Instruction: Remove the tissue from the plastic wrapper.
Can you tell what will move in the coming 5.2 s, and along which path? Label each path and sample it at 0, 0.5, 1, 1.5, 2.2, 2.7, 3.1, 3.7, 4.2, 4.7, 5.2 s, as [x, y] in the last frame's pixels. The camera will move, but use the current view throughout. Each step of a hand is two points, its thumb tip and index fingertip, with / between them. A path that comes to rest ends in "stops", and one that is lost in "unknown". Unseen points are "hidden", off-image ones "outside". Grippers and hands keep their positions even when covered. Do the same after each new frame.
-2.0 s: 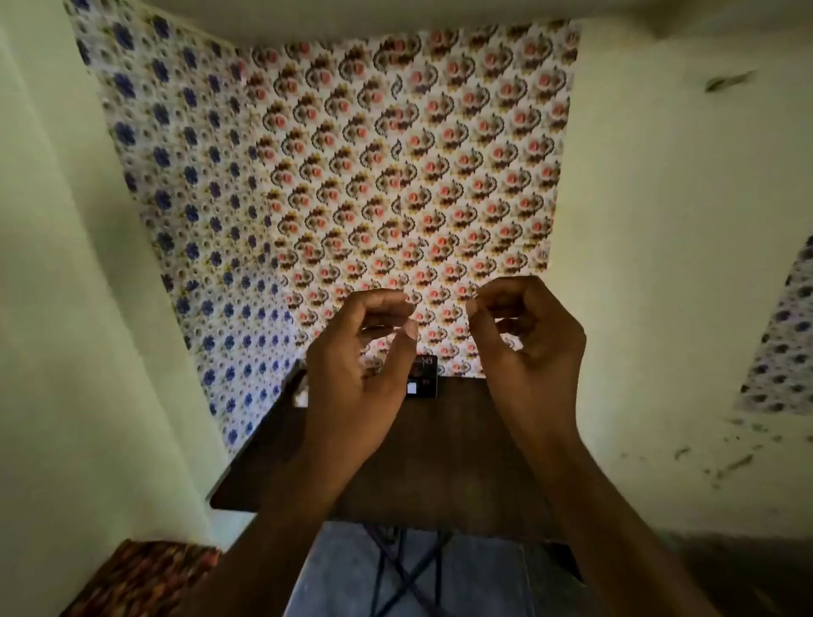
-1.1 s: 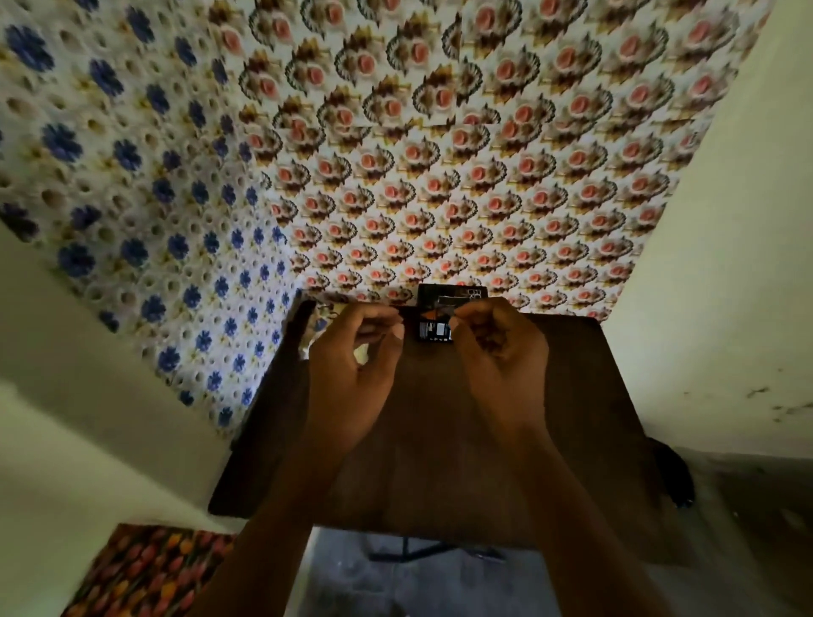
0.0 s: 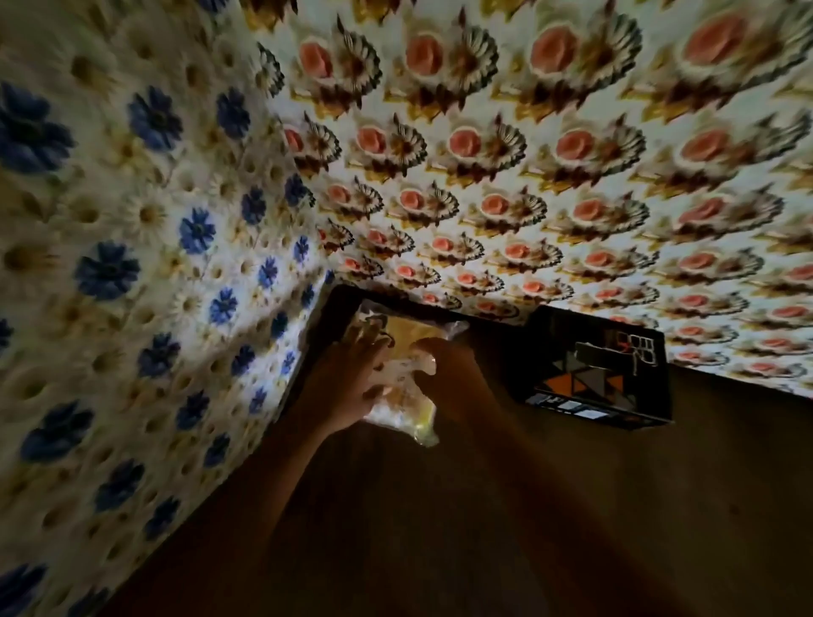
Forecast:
clear plastic wrapper with yellow print: [399, 369] [391, 368] [395, 371] [406, 374] [405, 374] [400, 429] [394, 484] stops
stack of white tissues with orange border: [400, 373] [391, 371] [391, 373] [396, 373] [397, 372] [390, 428] [380, 482] stops
left hand: [389, 386]/[389, 338] [397, 390]/[394, 340] [397, 390]/[393, 338] [397, 394]/[392, 341] [397, 395]/[344, 330] [386, 462]/[337, 390] [381, 524]/[326, 446] [384, 525]/[328, 446] [388, 523]/[328, 442] [379, 469]/[338, 445] [352, 469]/[349, 455]
right hand: [417, 372]/[415, 344] [409, 364]/[411, 341] [420, 377]/[426, 362] [477, 385]/[485, 379] [464, 380]/[458, 373] [454, 431]/[444, 425] [451, 493]/[443, 496] [445, 473]/[439, 492] [452, 499]/[443, 498] [434, 482]/[444, 492] [428, 479]/[432, 486]

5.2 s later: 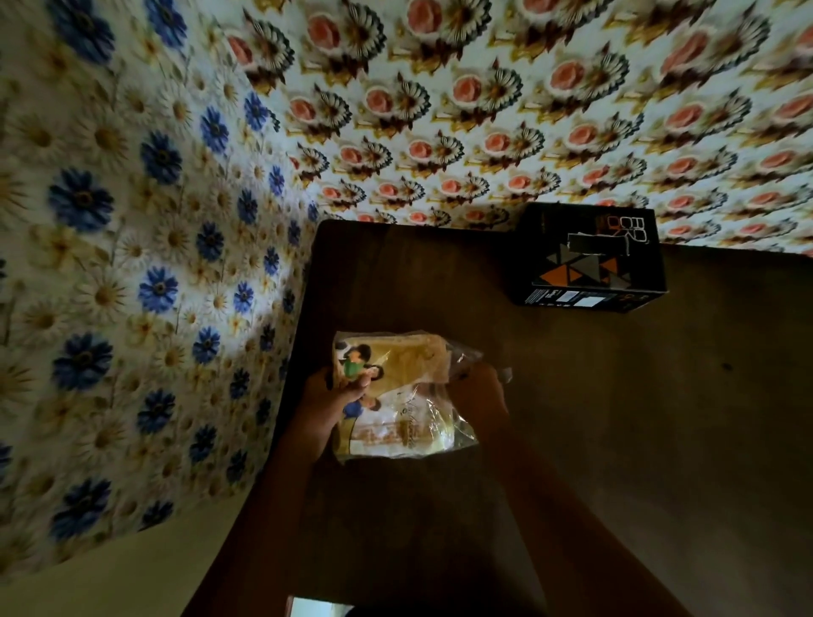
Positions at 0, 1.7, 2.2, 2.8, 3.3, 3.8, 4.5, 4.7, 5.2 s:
clear plastic wrapper with yellow print: [406, 394] [419, 392] [413, 395] [406, 398] [394, 382] stops
stack of white tissues with orange border: [396, 396] [409, 393] [415, 397] [421, 402] [436, 393] [513, 416] [570, 453] [565, 461] [569, 479]
left hand: [368, 385]/[363, 373] [347, 350]/[373, 359] unknown
right hand: [440, 382]/[444, 385] [432, 386]/[439, 369] unknown

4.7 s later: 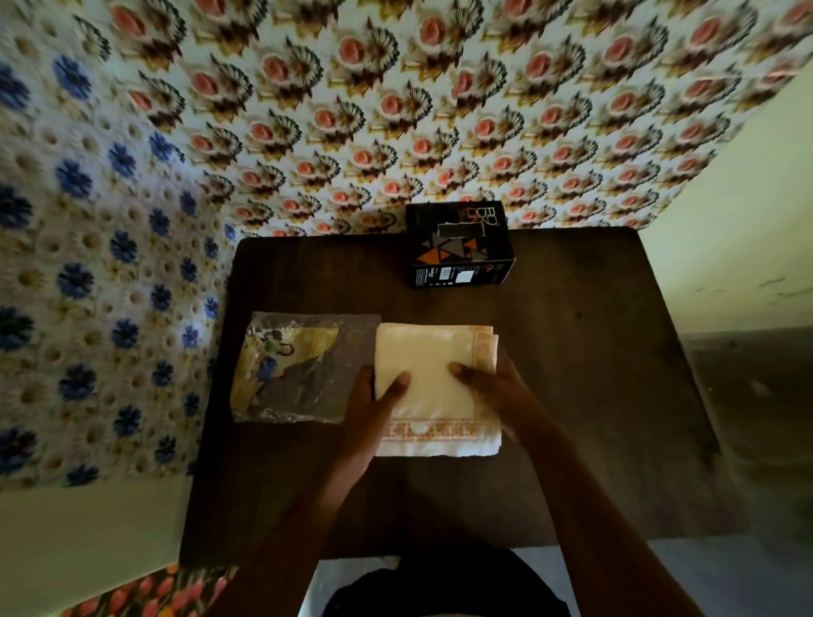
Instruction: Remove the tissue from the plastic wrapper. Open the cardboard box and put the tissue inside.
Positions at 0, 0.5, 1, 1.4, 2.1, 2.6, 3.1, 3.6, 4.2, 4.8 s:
stack of white tissues with orange border: [437, 389] [454, 413] [459, 422] stops
black cardboard box with triangle pattern: [459, 243] [459, 243] [459, 243] [459, 243] [461, 285] [460, 283] [464, 282] [475, 257] [496, 258] [495, 254]
left hand: [409, 377]/[400, 368] [430, 394]/[426, 385] [428, 392]/[407, 377] [435, 263]/[407, 251] [446, 280]/[415, 279] [450, 279]/[426, 281] [451, 277]/[428, 284] [439, 248]/[427, 263] [495, 255]/[470, 239] [452, 261]/[452, 237]
right hand: [450, 368]/[458, 349] [474, 391]/[473, 384] [498, 382]/[504, 376] [498, 265]/[510, 259] [519, 291]/[512, 293] [515, 292]/[513, 278] [545, 285]/[543, 265] [567, 261]/[593, 227] [524, 300]/[579, 269] [511, 299]/[514, 240]

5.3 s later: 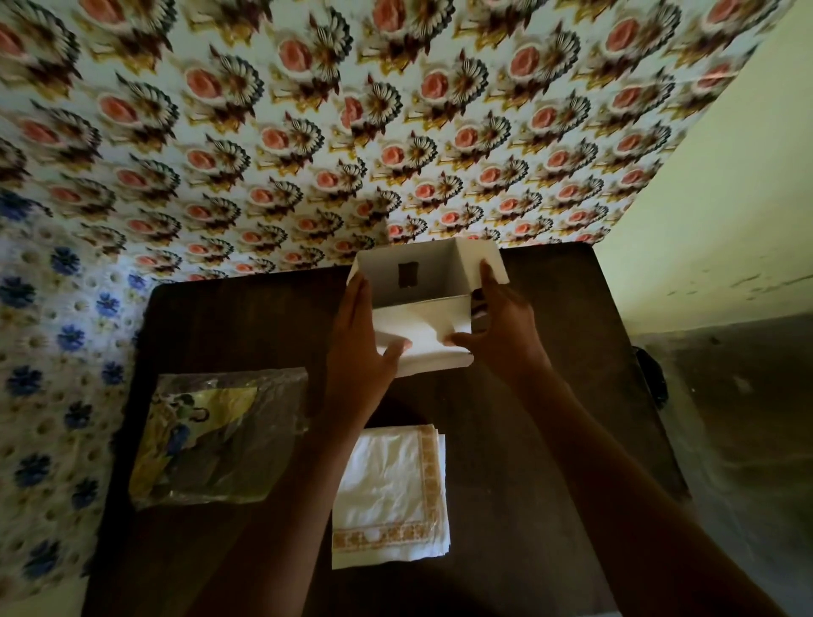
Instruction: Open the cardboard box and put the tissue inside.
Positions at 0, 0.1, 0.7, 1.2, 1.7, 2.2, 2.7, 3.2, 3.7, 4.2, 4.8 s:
stack of white tissues with orange border: [390, 495] [390, 495] [390, 495] [390, 495] [390, 495] [390, 495] [399, 489] [371, 500] [352, 480] [378, 414] [417, 266]
black cardboard box with triangle pattern: [417, 299] [416, 297] [414, 304] [413, 305] [421, 318] stops
left hand: [411, 339]/[364, 278] [408, 337]/[366, 279] [398, 330]/[369, 297] [389, 330]/[365, 299] [371, 348]/[324, 320] [372, 473]/[329, 461] [383, 487]/[370, 483] [350, 487]/[350, 481] [315, 446]/[331, 465] [340, 400]/[338, 381] [319, 234]/[331, 261]
right hand: [449, 340]/[487, 260] [447, 348]/[483, 265] [439, 335]/[461, 299] [439, 335]/[459, 301] [462, 347]/[505, 301] [458, 466]/[462, 448] [436, 494]/[438, 470] [435, 505]/[432, 436] [366, 527]/[415, 440] [395, 423]/[447, 311] [436, 277]/[438, 234]

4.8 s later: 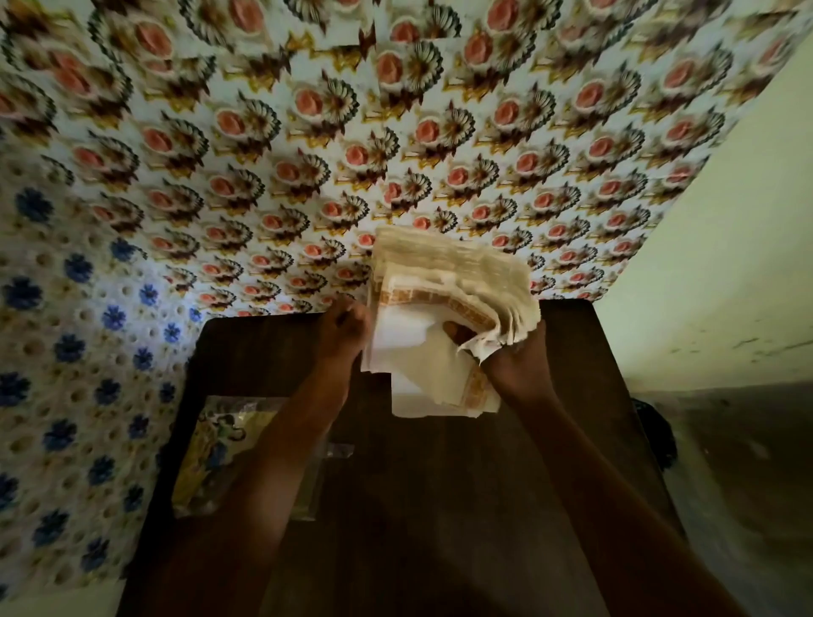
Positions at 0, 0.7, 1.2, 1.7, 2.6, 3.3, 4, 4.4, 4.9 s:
stack of white tissues with orange border: [442, 312] [435, 278] [425, 293] [426, 297] [436, 303] [443, 321] [440, 330] stops
black cardboard box with triangle pattern: [438, 388] [438, 388] [438, 388] [438, 388] [438, 388] [438, 388] [438, 388] [450, 348] [449, 347]
left hand: [375, 286]/[373, 305] [413, 309]/[394, 273] [411, 329]/[405, 299] [406, 339]/[403, 309] [433, 336]/[416, 306] [411, 349]/[411, 317] [412, 344]/[412, 323] [417, 323]/[395, 306] [431, 344]/[420, 323]
right hand: [456, 320]/[460, 290] [452, 311]/[479, 263] [449, 338]/[463, 296] [453, 344]/[460, 288] [452, 340]/[461, 289] [459, 342]/[459, 293] [458, 340]/[454, 325] [474, 333]/[488, 300] [464, 341]/[468, 318]

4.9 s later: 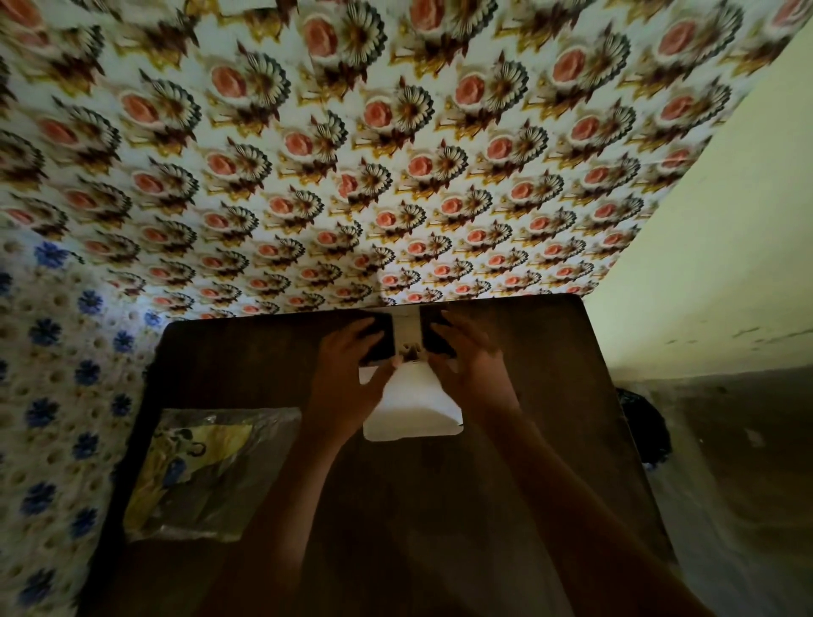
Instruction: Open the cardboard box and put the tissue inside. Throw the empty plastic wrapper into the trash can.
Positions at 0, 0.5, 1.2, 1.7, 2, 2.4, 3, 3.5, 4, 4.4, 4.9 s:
stack of white tissues with orange border: [406, 337] [406, 337] hidden hidden hidden [389, 325] [412, 340] [397, 319] stops
black cardboard box with triangle pattern: [409, 364] [411, 365] [410, 349] [412, 347] [412, 350] [415, 352] [418, 353] [395, 328] stops
left hand: [393, 357]/[383, 332] [367, 400]/[385, 338] [380, 326]/[376, 302] [384, 322]/[371, 307] [383, 318]/[374, 316] [379, 359]/[388, 343] [403, 372]/[359, 338] [373, 347]/[345, 343] [360, 359]/[343, 359] [326, 437]/[320, 428] [189, 497]/[170, 494]
right hand: [431, 353]/[437, 326] [465, 388]/[439, 346] [446, 348]/[450, 289] [441, 349]/[442, 301] [437, 338]/[445, 306] [454, 337]/[446, 327] [452, 342]/[473, 321] [439, 330]/[439, 313] [446, 333]/[458, 320] [417, 417]/[411, 411] [287, 455]/[302, 445]

